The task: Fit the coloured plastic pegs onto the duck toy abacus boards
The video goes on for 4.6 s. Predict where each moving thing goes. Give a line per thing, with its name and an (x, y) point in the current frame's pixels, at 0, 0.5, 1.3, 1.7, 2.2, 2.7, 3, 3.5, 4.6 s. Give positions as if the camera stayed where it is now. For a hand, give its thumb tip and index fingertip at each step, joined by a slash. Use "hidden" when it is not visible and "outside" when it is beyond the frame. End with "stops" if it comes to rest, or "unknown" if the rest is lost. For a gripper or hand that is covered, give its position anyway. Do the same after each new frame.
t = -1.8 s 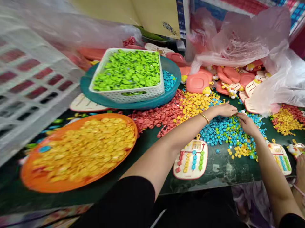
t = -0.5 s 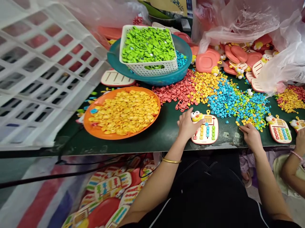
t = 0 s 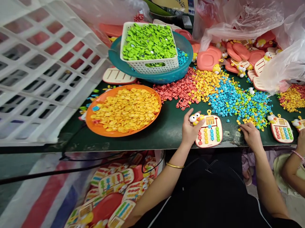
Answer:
duck abacus board: (208, 130) (209, 130) (210, 131) (209, 132) (203, 135) hidden hidden hidden hidden
duck abacus board: (209, 59) (209, 59) (209, 59) (209, 59) (209, 59) (206, 59) (193, 116) (202, 132) (204, 130)
left hand: (204, 120)/(194, 109) (205, 119)/(195, 108) (205, 119)/(196, 108) (205, 121)/(198, 110) (191, 125)/(183, 115) (180, 150)/(187, 139) (189, 125)/(176, 106) (211, 149)/(209, 129) (206, 135)/(202, 118)
right hand: (242, 127)/(238, 127) (239, 130)/(237, 131) (233, 126)/(230, 125) (219, 121)/(215, 120) (209, 120)/(205, 120) (207, 54)/(211, 61) (209, 110)/(206, 105) (199, 106)/(197, 107) (205, 125)/(200, 127)

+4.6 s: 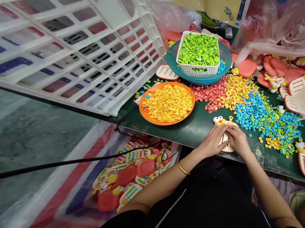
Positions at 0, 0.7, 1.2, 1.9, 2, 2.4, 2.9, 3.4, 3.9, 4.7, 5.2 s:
left hand: (229, 142)/(229, 125) (227, 144)/(226, 131) (223, 145)/(221, 136) (222, 145)/(219, 135) (222, 145)/(219, 134) (222, 146)/(219, 136) (222, 148)/(218, 143) (222, 146)/(225, 135) (222, 144)/(220, 138) (222, 144)/(223, 135) (222, 143)/(221, 137)
right hand: (229, 132)/(224, 133) (229, 113)/(229, 114) (201, 112)/(200, 109) (232, 118)/(229, 115) (231, 117)/(228, 114) (231, 120)/(229, 122) (229, 139)/(223, 138) (224, 112)/(223, 115) (233, 132)/(230, 132) (235, 129)/(231, 129) (229, 127)/(223, 125)

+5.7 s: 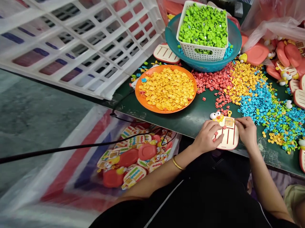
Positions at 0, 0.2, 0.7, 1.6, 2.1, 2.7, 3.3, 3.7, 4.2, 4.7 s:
left hand: (223, 135)/(223, 130) (222, 136)/(230, 129) (223, 136)/(223, 129) (224, 135)/(226, 128) (224, 136)/(229, 127) (227, 138)/(231, 129) (227, 138)/(226, 131) (227, 139)/(225, 131) (227, 139)/(231, 130) (227, 139)/(226, 129)
right hand: (238, 122)/(235, 122) (235, 129)/(229, 126) (238, 104)/(237, 105) (229, 126)/(227, 126) (237, 118)/(234, 118) (238, 109)/(235, 109) (248, 111)/(241, 109) (239, 125)/(234, 121) (233, 102)/(230, 102) (236, 129)/(231, 128)

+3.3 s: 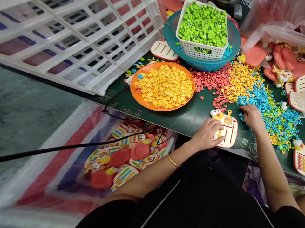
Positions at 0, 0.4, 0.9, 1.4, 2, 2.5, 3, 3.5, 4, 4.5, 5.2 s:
left hand: (224, 137)/(224, 130) (225, 138)/(223, 131) (224, 139)/(228, 129) (225, 138)/(223, 128) (225, 140)/(227, 128) (225, 138)/(232, 125) (227, 137)/(232, 128) (227, 138)/(234, 132) (230, 143)/(231, 133) (230, 141)/(227, 136) (230, 140)/(234, 128)
right hand: (246, 111)/(239, 109) (236, 124)/(232, 121) (231, 102)/(228, 102) (234, 128)/(229, 127) (236, 119)/(233, 118) (237, 110)/(236, 108) (236, 126)/(230, 126) (242, 116)/(240, 117) (237, 126)/(233, 126) (237, 128)/(232, 128) (236, 124)/(230, 123)

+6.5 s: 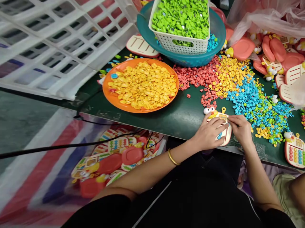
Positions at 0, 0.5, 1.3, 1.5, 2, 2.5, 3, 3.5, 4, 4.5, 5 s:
left hand: (226, 137)/(230, 127) (226, 138)/(223, 130) (226, 136)/(230, 126) (225, 136)/(229, 125) (228, 142)/(230, 126) (227, 143)/(229, 130) (226, 142)/(229, 129) (230, 146)/(233, 122) (232, 143)/(237, 130) (233, 148)/(236, 128) (216, 120)/(211, 109)
right hand: (230, 120)/(225, 120) (226, 126)/(220, 126) (239, 113)/(237, 111) (229, 121)/(224, 121) (245, 111)/(242, 113) (245, 111)/(243, 112) (232, 119)/(229, 118) (250, 122)/(249, 119) (239, 118)/(237, 117) (255, 129)/(252, 127) (252, 130)/(251, 131)

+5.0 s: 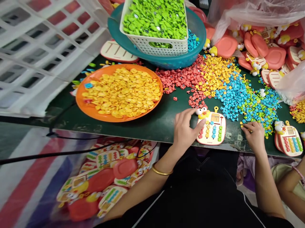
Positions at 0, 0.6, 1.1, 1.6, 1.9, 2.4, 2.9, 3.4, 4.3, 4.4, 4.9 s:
duck abacus board: (211, 128) (213, 129) (210, 135) hidden hidden hidden hidden hidden hidden hidden hidden
duck abacus board: (259, 63) (259, 63) (259, 63) (257, 62) (245, 86) (192, 134) (198, 133) (200, 134) stops
left hand: (205, 121)/(199, 110) (209, 127)/(201, 109) (207, 139)/(190, 119) (159, 162)/(166, 156) (189, 131)/(206, 128) (187, 137)/(179, 130) (202, 142)/(208, 128) (207, 143)/(209, 129) (206, 143)/(205, 126) (205, 142)/(203, 127) (206, 143)/(204, 134)
right hand: (243, 127)/(243, 127) (227, 122)/(224, 121) (225, 126)/(222, 122) (250, 63)/(253, 58) (255, 97)/(252, 89) (208, 107)/(205, 108) (217, 126)/(210, 123) (214, 125)/(209, 124) (216, 122)/(214, 122) stops

